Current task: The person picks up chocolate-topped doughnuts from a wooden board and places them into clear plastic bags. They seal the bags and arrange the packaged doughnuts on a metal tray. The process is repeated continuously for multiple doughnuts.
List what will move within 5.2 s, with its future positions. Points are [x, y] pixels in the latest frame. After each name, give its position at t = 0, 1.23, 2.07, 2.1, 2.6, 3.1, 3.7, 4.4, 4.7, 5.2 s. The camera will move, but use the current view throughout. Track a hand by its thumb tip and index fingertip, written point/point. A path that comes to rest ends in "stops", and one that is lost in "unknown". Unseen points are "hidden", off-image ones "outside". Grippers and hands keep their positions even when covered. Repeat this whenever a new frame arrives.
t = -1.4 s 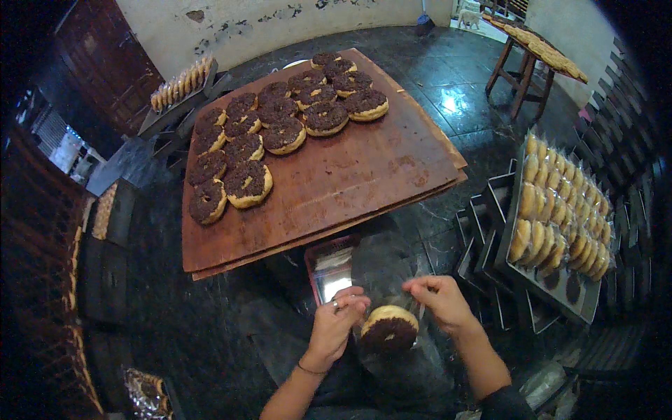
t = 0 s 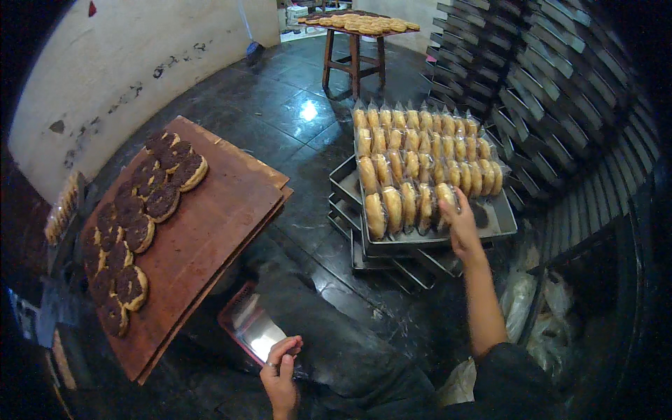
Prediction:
chocolate-topped doughnut: [131, 287] [131, 287] [131, 287] [131, 287] [131, 287] [204, 388] [199, 399] [187, 370] [205, 370] [287, 356]
clear plastic bag: hidden [278, 324] [261, 389] [264, 394] [222, 400] [230, 371] [207, 391] [208, 375] [227, 373] [291, 347]
left hand: [284, 354]/[290, 342] [305, 348]/[297, 344] outside/[192, 375] outside/[194, 380] outside/[193, 405] [197, 405]/[195, 378] outside/[180, 386] [167, 389]/[173, 354] [172, 393]/[190, 354] [250, 353]/[249, 349]
right hand: [444, 199]/[454, 188] [276, 337]/[267, 333] [271, 415]/[224, 389] [269, 416]/[222, 391] [152, 294]/[131, 248] [209, 388]/[174, 322] [185, 372]/[176, 363] outside [239, 350]/[224, 335] [278, 318]/[282, 318]

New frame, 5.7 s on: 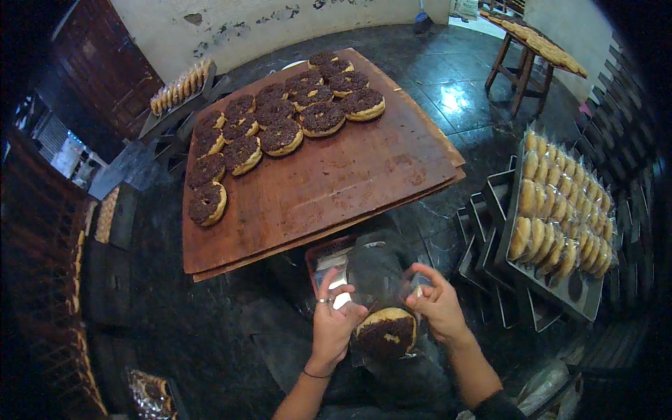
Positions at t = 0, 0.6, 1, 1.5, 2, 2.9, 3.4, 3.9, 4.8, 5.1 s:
chocolate-topped doughnut: [386, 333] [384, 314] [454, 317] [575, 271] [570, 267] [576, 266] stops
clear plastic bag: [385, 320] [385, 315] [452, 315] [574, 271] [570, 267] stops
clear plastic bag: hidden hidden hidden hidden hidden [353, 287] [337, 313] [322, 350] [219, 332] [229, 322]
left hand: [364, 302]/[363, 294] [346, 317]/[350, 323] [393, 327]/[411, 316] [359, 318]/[371, 314] [355, 318]/[363, 313] [355, 324]/[354, 318] [302, 295]/[323, 284] [284, 360]/[294, 293] [187, 351]/[186, 326] [203, 338]/[215, 318]
right hand: [411, 294]/[407, 291] [415, 316]/[416, 322] [486, 323]/[458, 298] [582, 268]/[584, 261] [583, 249]/[572, 244] [344, 295]/[341, 275] [353, 322]/[336, 311] [338, 380]/[311, 349] [268, 348]/[236, 338] [230, 217]/[226, 168]

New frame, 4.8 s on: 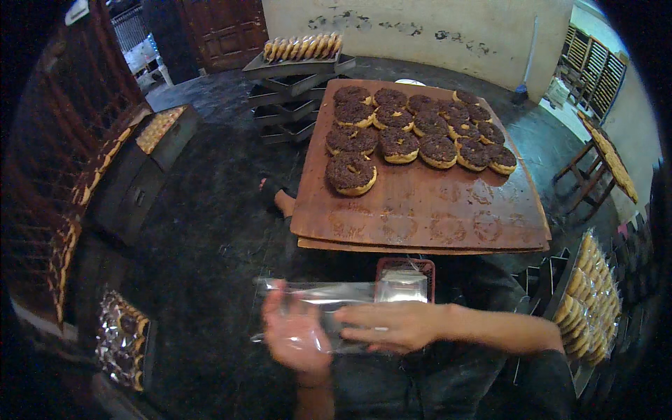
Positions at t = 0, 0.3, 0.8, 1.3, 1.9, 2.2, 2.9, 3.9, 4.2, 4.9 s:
chocolate-topped doughnut: [351, 173] [347, 173] [417, 315] [367, 308] [411, 287] [394, 285] [418, 304] [497, 346] [511, 299] [507, 336]
clear plastic bag: [320, 315] [300, 303] [356, 305] [401, 308] [433, 308] [414, 312] [422, 325] [506, 334] [518, 301] [514, 336]
left hand: [256, 325]/[268, 295] [258, 310]/[283, 293] [295, 308]/[322, 284] [298, 316]/[338, 276] [359, 310]/[391, 267] [364, 297]/[380, 264] [363, 298]/[406, 282] [471, 324]/[469, 311] [468, 328]/[465, 325] [454, 333]/[457, 326]
right hand: [371, 345]/[346, 328] [357, 197]/[375, 148] [435, 334]/[427, 243] [413, 319]/[420, 281] [420, 378]/[416, 362] [441, 396]/[432, 380] [455, 333]/[455, 318] [500, 327]/[500, 319] [507, 339]/[504, 335] [512, 360]/[502, 342]

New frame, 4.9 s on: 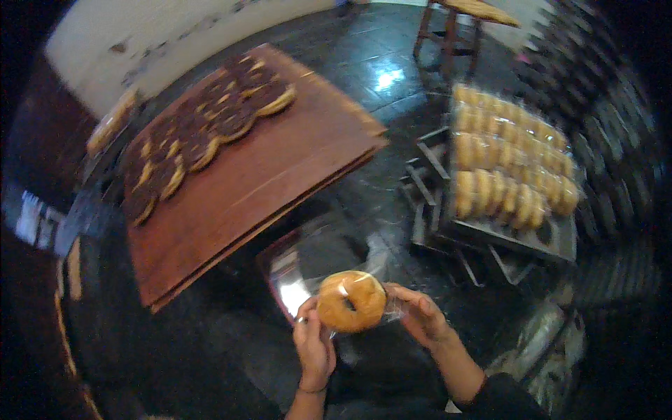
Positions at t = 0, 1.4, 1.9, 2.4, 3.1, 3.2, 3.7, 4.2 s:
chocolate-topped doughnut: [352, 300] [542, 217] stops
chocolate-topped doughnut: [273, 99] [273, 99] [273, 99] [273, 99] [273, 99] [273, 99] [284, 101] [275, 313]
clear plastic bag: [355, 301] [542, 217] stops
clear plastic bag: hidden hidden [310, 284] [294, 338] [246, 340] [207, 345] [267, 326] [243, 326]
left hand: [312, 311]/[319, 298] [316, 320]/[318, 315] [323, 317]/[324, 311] [239, 309]/[257, 280] [208, 353]/[205, 324] [179, 373]/[168, 346] [236, 334]/[250, 317] [208, 356]/[207, 316]
right hand: [410, 304]/[387, 287] [319, 279]/[316, 264] [306, 291]/[302, 281] [331, 352]/[301, 344] [298, 362]/[264, 335] [295, 277]/[274, 244] [272, 120]/[302, 71] [287, 347]/[263, 255]

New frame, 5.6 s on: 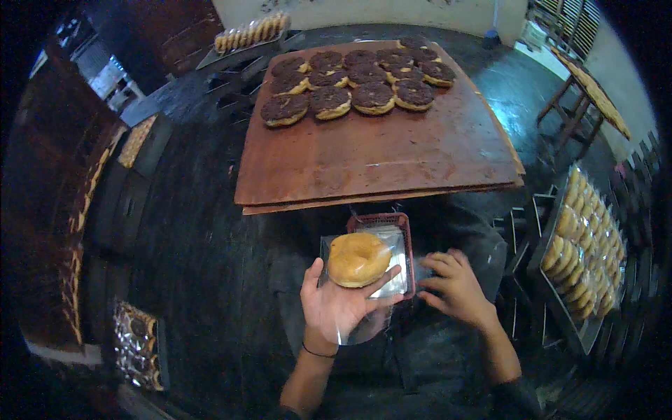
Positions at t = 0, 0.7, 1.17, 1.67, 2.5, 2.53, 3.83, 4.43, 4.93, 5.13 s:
chocolate-topped doughnut: [358, 259] [453, 314] [470, 282] [442, 305] [606, 335] [604, 330] hidden hidden hidden hidden
clear plastic bag: [357, 283] [454, 299] [466, 282] [446, 304] [601, 338] [599, 332] hidden hidden hidden hidden
clear plastic bag: hidden hidden hidden hidden hidden hidden [378, 267] [388, 307] [385, 303] [331, 283]
left hand: [319, 262]/[365, 245] [420, 283]/[420, 279] [437, 283]/[433, 279] [402, 297]/[400, 304] [462, 302]/[468, 300] [463, 302]/[469, 301] [387, 299]/[387, 297] [363, 261]/[379, 237] [356, 298]/[368, 260] [284, 275]/[303, 250]
right hand: [424, 287]/[427, 278] [486, 281]/[482, 284] [491, 286]/[485, 280] [465, 312]/[460, 315] [615, 340]/[614, 332] [612, 334]/[611, 327] [369, 271]/[371, 258] [401, 331]/[383, 309] [370, 330]/[364, 283] [388, 316]/[372, 294]

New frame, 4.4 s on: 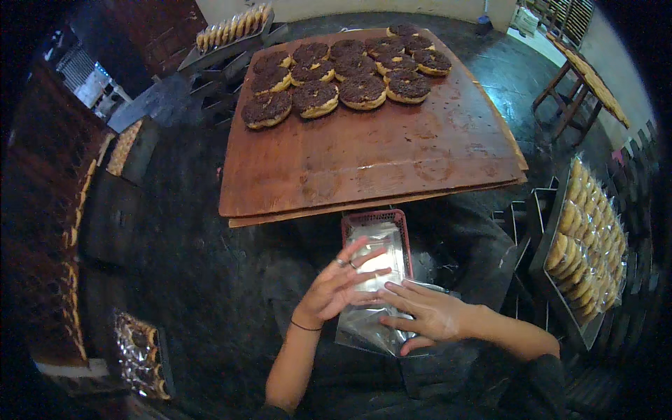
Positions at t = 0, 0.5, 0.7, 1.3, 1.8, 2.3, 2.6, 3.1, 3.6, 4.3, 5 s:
chocolate-topped doughnut: [407, 86] [407, 86] [407, 86] [425, 118] [374, 278] [350, 270] [354, 255] [354, 275] [433, 307] [450, 295] [452, 306]
clear plastic bag: [388, 318] [385, 318] [328, 298] [330, 280] [355, 278] [344, 287] [354, 271] [350, 296] [428, 295] [451, 290] [457, 309]
left hand: [360, 273]/[377, 244] [354, 316]/[365, 271] [277, 291]/[296, 263] [291, 277]/[319, 264] [276, 291]/[308, 249] [297, 291]/[335, 270] [302, 274]/[348, 235] [309, 275]/[357, 256] [378, 285]/[390, 273] [429, 285]/[426, 281] [421, 298]/[426, 293]
right hand: [403, 340]/[383, 320] [370, 343]/[362, 297] [389, 329]/[371, 309] [426, 135]/[455, 88] [384, 316]/[415, 225] [347, 299]/[334, 287] [379, 344]/[367, 327] [416, 306]/[410, 296] [468, 287]/[463, 289] [483, 287]/[478, 282] [496, 325]/[480, 305]

